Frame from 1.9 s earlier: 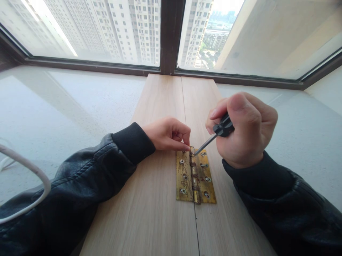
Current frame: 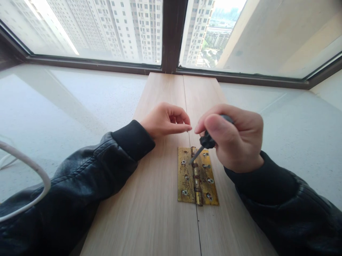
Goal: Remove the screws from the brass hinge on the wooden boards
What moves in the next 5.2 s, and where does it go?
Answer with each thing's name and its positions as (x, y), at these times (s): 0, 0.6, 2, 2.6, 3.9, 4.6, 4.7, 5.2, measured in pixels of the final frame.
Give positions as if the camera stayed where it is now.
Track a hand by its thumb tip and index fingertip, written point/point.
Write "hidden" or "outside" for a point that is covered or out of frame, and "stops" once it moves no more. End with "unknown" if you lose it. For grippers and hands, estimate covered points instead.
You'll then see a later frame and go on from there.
black-handled screwdriver: (207, 142) (197, 141) (189, 146) (190, 148) (186, 149) stops
small metal screw: (190, 127) (183, 125) hidden hidden hidden hidden hidden hidden
left hand: (192, 131)/(185, 130) (180, 126)/(178, 130) (180, 127)/(179, 132) (181, 125)/(182, 129) (178, 126)/(177, 131) (180, 127)/(182, 130) (181, 127)/(182, 130) (178, 127)/(181, 131)
right hand: (200, 116)/(200, 136) (177, 135)/(192, 143) (184, 153)/(188, 142) (197, 152)/(201, 142) (193, 135)/(185, 145) (193, 147)/(192, 140) (196, 147)/(192, 140) (198, 132)/(181, 150)

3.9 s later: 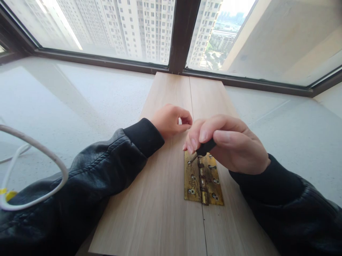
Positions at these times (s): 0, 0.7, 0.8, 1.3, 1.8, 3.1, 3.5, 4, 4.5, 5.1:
black-handled screwdriver: (202, 149) (205, 150) (206, 151) (204, 151) (199, 149) (200, 150) (202, 145) (204, 146) (213, 154) (204, 151)
right hand: (209, 137)/(202, 145) (209, 148)/(207, 142) (212, 148)/(207, 142) (215, 134)/(197, 151) (199, 152)/(201, 137) (207, 145)/(189, 143) (208, 127)/(187, 156) (214, 143)/(202, 137) (226, 139)/(202, 164) (220, 141)/(206, 147)

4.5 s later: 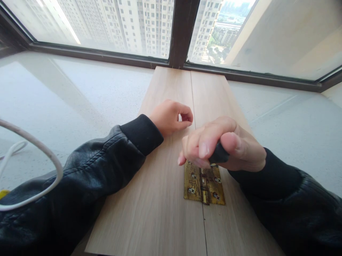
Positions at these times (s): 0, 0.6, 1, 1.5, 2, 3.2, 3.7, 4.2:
black-handled screwdriver: (216, 153) (206, 149) (210, 151) (207, 148) (220, 146) (236, 145) (208, 146) (215, 146)
left hand: (186, 123)/(191, 126) (184, 124)/(183, 128) (186, 122)/(190, 125) stops
right hand: (232, 137)/(204, 164) (225, 138)/(208, 144) (225, 122)/(197, 148) (224, 147)/(197, 140) (210, 118)/(222, 161) (239, 83)/(235, 146) (221, 123)/(207, 146) (219, 108)/(208, 145)

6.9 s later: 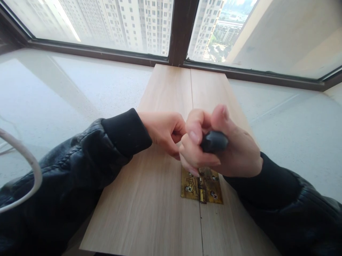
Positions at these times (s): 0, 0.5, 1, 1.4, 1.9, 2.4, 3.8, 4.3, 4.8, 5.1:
black-handled screwdriver: (213, 143) (213, 144) (240, 117) (260, 107) (248, 112) (247, 111) (245, 114) stops
right hand: (219, 103)/(200, 144) (227, 110)/(200, 139) unknown

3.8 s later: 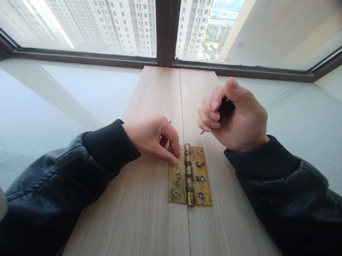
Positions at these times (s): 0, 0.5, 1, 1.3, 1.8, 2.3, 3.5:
small metal screw: (177, 161) (178, 163) (178, 160) (178, 159) (178, 160) (179, 161) (179, 169)
left hand: (178, 165)/(177, 161) (179, 167)/(181, 168) (185, 166)/(174, 160) (180, 162)/(185, 164) (178, 161)/(184, 165) (179, 162)/(177, 165) (181, 161)/(179, 161)
right hand: (237, 65)/(220, 111) (242, 60)/(221, 111) (233, 64)/(220, 110) (232, 68)/(220, 110) (226, 71)/(220, 110) stops

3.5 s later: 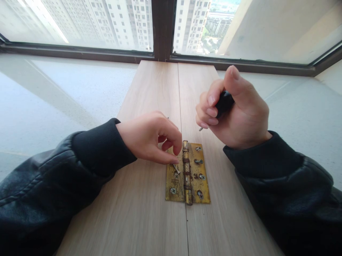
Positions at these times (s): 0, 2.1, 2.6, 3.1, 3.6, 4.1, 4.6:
black-handled screwdriver: (221, 107) (233, 102) (234, 103) (238, 113) (240, 118) (238, 120) (197, 153)
small metal screw: (176, 167) (165, 122) stops
right hand: (224, 62)/(219, 105) (244, 51)/(229, 98) (246, 52)/(230, 99) (231, 83)/(229, 106) (237, 93)/(232, 127) (251, 92)/(239, 128) unknown

